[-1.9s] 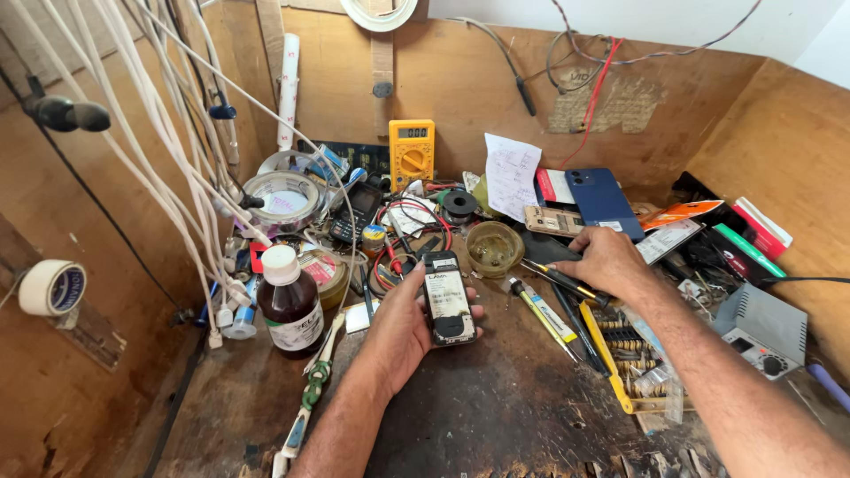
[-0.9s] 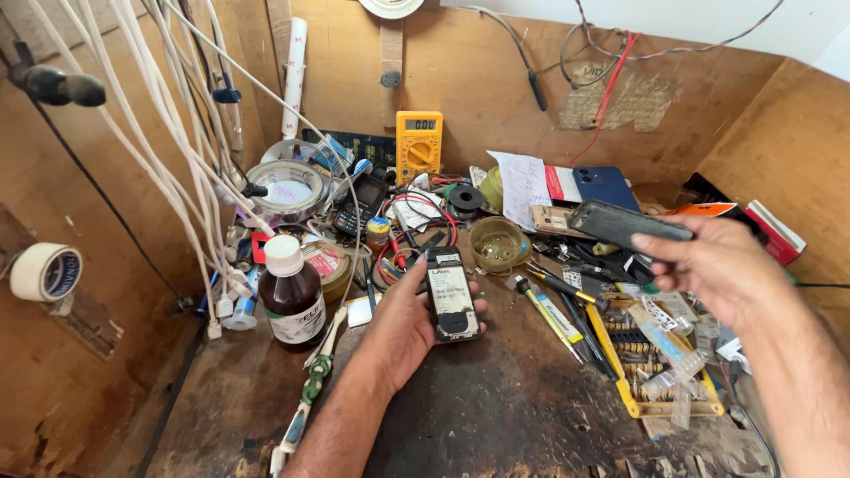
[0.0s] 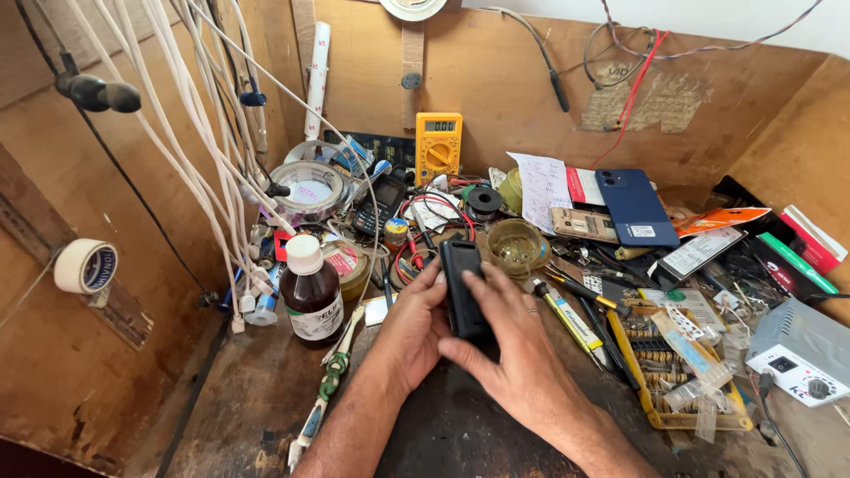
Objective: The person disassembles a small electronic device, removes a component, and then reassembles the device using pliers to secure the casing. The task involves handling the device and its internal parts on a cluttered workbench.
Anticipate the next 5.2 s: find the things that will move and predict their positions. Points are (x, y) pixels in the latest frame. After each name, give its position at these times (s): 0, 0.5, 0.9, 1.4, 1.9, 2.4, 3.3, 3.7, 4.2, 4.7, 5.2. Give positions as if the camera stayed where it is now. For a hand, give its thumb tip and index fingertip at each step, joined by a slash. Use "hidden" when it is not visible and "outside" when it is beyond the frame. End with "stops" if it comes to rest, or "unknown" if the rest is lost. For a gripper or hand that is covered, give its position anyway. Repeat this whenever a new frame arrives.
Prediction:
small black keypad phone: (460, 295) (459, 293) (476, 272) (486, 298) (458, 313) (459, 317) (464, 300) (470, 307) (474, 306) (467, 314) (482, 295)
black phone back cover: (467, 288) (527, 272) (579, 240) (537, 264) (490, 298) (462, 312) (465, 295) (473, 301) (538, 267) (552, 272) (573, 266)
left hand: (442, 275)/(457, 250) (459, 277)/(469, 257) (469, 289)/(452, 262) (454, 270)/(448, 257) (410, 256)/(447, 258) (451, 276)/(449, 256) (468, 286)/(463, 260) (447, 261)/(472, 270) (464, 291)/(473, 272) (450, 269)/(483, 278) (486, 309)/(487, 260)
right hand: (446, 346)/(473, 273) (536, 290)/(528, 276) (575, 288)/(579, 247) (534, 320)/(543, 277) (480, 339)/(501, 286) (452, 360)/(474, 305) (497, 328)/(499, 314) (468, 344)/(497, 300) (551, 301)/(523, 291) (574, 305)/(529, 287) (586, 302)/(552, 280)

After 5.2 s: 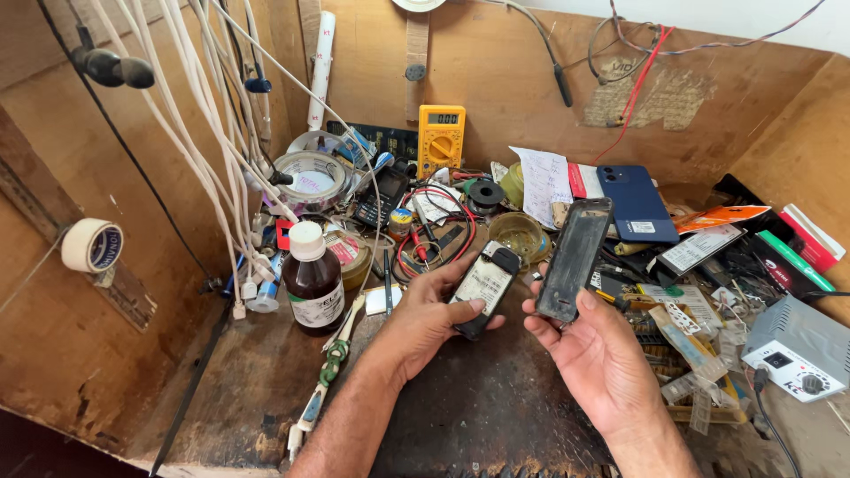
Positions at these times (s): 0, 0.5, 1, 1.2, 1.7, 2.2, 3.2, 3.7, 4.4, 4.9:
small black keypad phone: (482, 288) (476, 271) (476, 278) (469, 270) (463, 301) (467, 300) (472, 296) (487, 290) (491, 303) (496, 313)
black phone back cover: (574, 260) (583, 268) (586, 257) (547, 262) (496, 290) (471, 294) (473, 292) hidden hidden hidden
left hand: (486, 301)/(488, 254) (469, 282)/(468, 255) (467, 285)/(437, 223) (463, 273)/(433, 243) (431, 245)/(454, 266) (433, 244)/(454, 267) (450, 250)/(461, 243) (477, 287)/(473, 256) (464, 268)/(467, 276) (482, 274)/(483, 271)
right hand: (586, 295)/(553, 275) (619, 298)/(550, 282) (594, 298)/(572, 277) (548, 317)/(552, 281) (499, 338)/(519, 293) (472, 342)/(494, 288) (497, 311)/(501, 294) (519, 302)/(539, 271) (515, 314)/(515, 294) (492, 325)/(500, 296)

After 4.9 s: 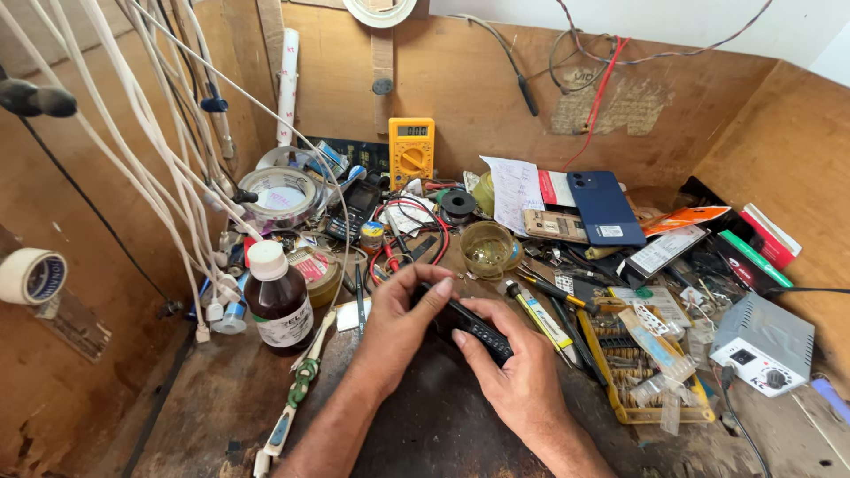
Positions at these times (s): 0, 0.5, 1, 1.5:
small black keypad phone: (464, 323) (473, 322) (503, 220) (553, 197)
left hand: (448, 284)/(450, 280) (464, 311)/(463, 270) (504, 242)/(482, 199) (551, 214)/(536, 188)
right hand: (459, 335)/(466, 305) (493, 308)/(490, 306) (495, 307)/(508, 294) (499, 312)/(501, 296)

